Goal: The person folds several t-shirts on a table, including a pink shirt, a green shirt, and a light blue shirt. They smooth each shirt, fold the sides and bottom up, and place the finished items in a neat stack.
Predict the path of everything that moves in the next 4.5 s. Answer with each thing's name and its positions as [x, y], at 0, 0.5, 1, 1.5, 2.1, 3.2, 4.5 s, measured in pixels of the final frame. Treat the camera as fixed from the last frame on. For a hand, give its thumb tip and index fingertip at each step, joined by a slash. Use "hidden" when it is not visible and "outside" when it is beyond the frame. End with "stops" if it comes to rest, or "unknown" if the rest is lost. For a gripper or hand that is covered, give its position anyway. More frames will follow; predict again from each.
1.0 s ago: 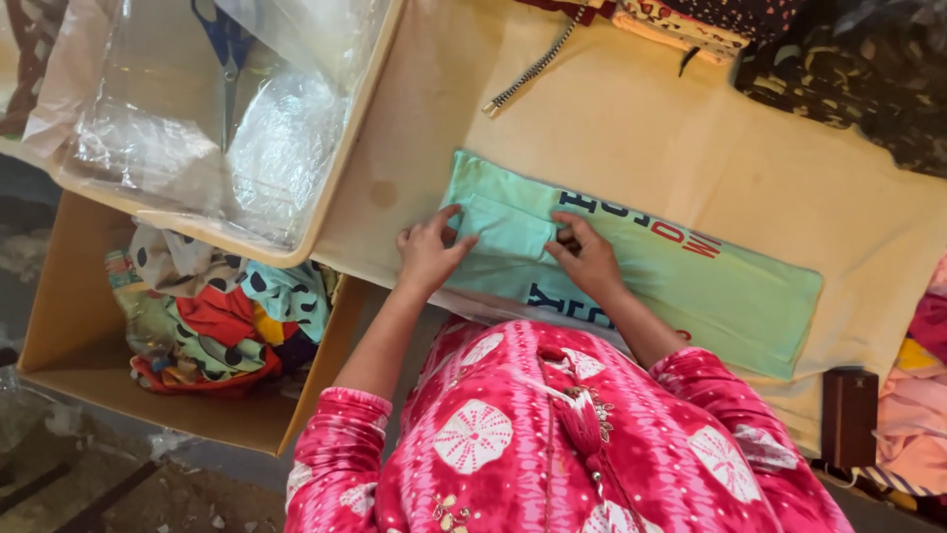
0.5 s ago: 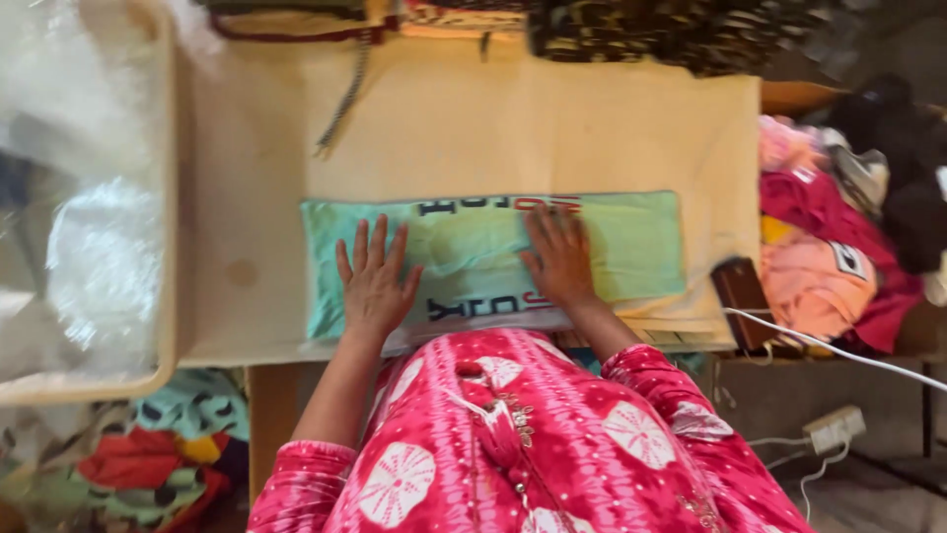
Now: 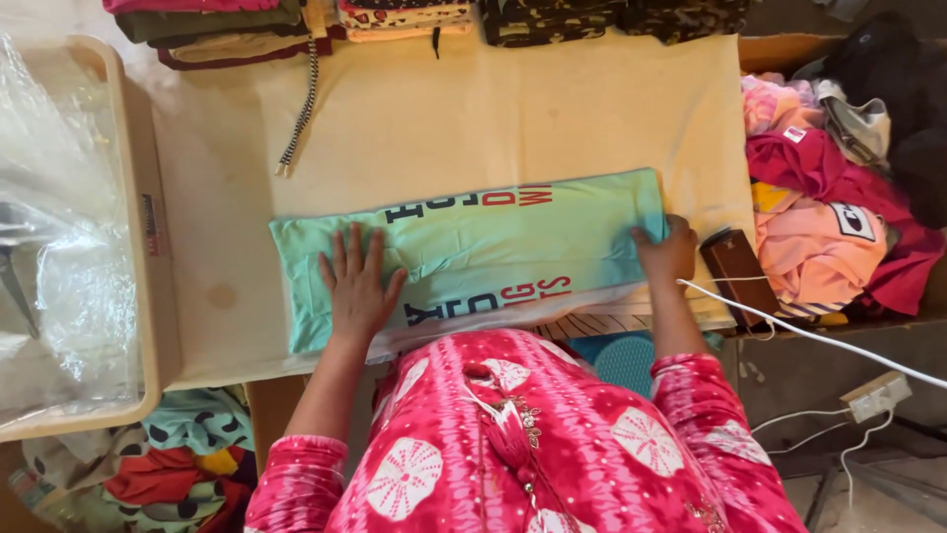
mint green printed t-shirt: [471, 259] [422, 264] [409, 266] [410, 265] [419, 259] [466, 236] [433, 246]
left hand: [404, 270]/[377, 231] [413, 223]/[447, 221] [430, 262]/[390, 213] [478, 259]/[449, 213] [489, 291]/[446, 217] [413, 241]/[434, 225] [467, 289]/[434, 233]
right hand: [636, 228]/[669, 216] [499, 274]/[501, 233] [492, 269]/[493, 226] [485, 258]/[492, 213] [525, 255]/[534, 237] [535, 258]/[530, 196] [483, 239]/[476, 234]

